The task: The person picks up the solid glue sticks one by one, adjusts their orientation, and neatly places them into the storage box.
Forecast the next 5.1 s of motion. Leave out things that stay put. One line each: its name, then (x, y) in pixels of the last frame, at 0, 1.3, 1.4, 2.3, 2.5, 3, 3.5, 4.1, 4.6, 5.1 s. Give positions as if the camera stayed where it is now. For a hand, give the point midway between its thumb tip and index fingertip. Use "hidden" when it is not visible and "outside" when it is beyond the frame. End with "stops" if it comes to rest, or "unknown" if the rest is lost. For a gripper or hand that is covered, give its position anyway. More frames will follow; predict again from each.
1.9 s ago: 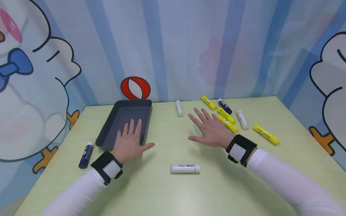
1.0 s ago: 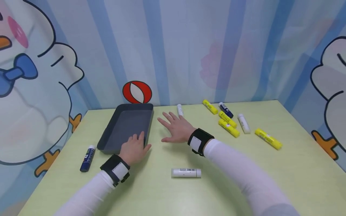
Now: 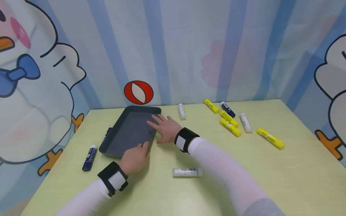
dark gray storage tray: (131, 131) (144, 135) (145, 135) (162, 139) (167, 140) (179, 140) (190, 140) stops
white glue stick: (182, 112) (182, 112) (182, 112) (182, 112) (185, 110) (193, 109) (199, 107) stops
left hand: (150, 146) (151, 157) (151, 157) (149, 164) (149, 165) (155, 162) (164, 161) stops
right hand: (154, 131) (169, 138) (171, 138) (182, 150) (186, 154) (195, 157) (204, 158) (205, 158) (205, 145) (219, 130)

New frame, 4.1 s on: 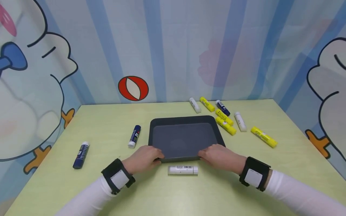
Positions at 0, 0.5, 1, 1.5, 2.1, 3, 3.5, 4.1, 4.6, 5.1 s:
navy blue glue stick: (81, 155) (81, 155) (81, 155) (81, 155) (81, 155) (81, 155) (82, 154) (82, 152) (110, 138) (139, 134)
left hand: (159, 158) (160, 158) (159, 158) (159, 158) (162, 157) (96, 142) (87, 153) (89, 152) (114, 140) (140, 137)
right hand: (200, 156) (201, 144) (214, 128) (213, 130) (213, 129) (213, 129) (213, 129) (213, 129) (209, 121) (191, 120)

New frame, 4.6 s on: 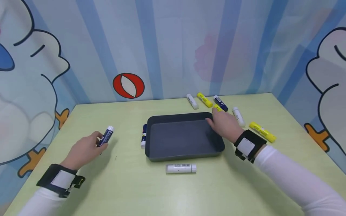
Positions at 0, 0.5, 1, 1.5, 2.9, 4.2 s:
navy blue glue stick: (105, 139) (135, 134) (157, 134) (163, 135) (165, 122) (155, 128)
left hand: (110, 140) (137, 136) (155, 135) (160, 136) (156, 114) (156, 116)
right hand: (207, 118) (189, 118) (169, 127) (170, 133) (174, 127) (212, 123)

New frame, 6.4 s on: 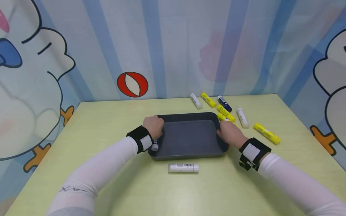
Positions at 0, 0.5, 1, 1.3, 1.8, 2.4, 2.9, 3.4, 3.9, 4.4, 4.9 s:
navy blue glue stick: (147, 136) (147, 136) (147, 136) (147, 136) (147, 135) (143, 134) (142, 134) (139, 127) (150, 117) (162, 125) (165, 134)
left hand: (160, 127) (160, 116) (146, 114) (145, 119) (148, 122) (150, 124) (148, 126) (145, 119) (155, 110) (166, 116) (170, 125)

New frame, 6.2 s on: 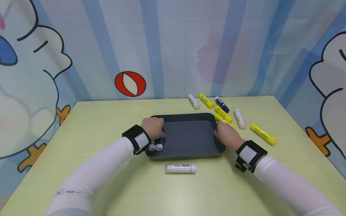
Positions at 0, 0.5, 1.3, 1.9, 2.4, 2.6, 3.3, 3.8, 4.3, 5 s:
left hand: (164, 130) (157, 121) (151, 130) stops
right hand: (213, 129) (213, 129) (213, 129) (212, 128) (200, 124) (189, 132) (169, 165) (170, 168) (173, 166) (174, 165)

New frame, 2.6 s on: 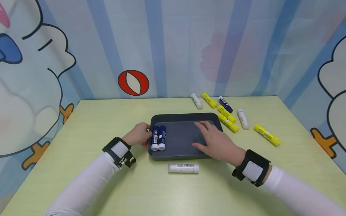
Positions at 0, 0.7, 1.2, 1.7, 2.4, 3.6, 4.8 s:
white glue stick: (183, 169) (183, 169) (183, 169) (183, 168) (183, 169) (175, 139) (176, 135)
right hand: (193, 132) (172, 165) (172, 168) (176, 165) (177, 165) (171, 137) (173, 131)

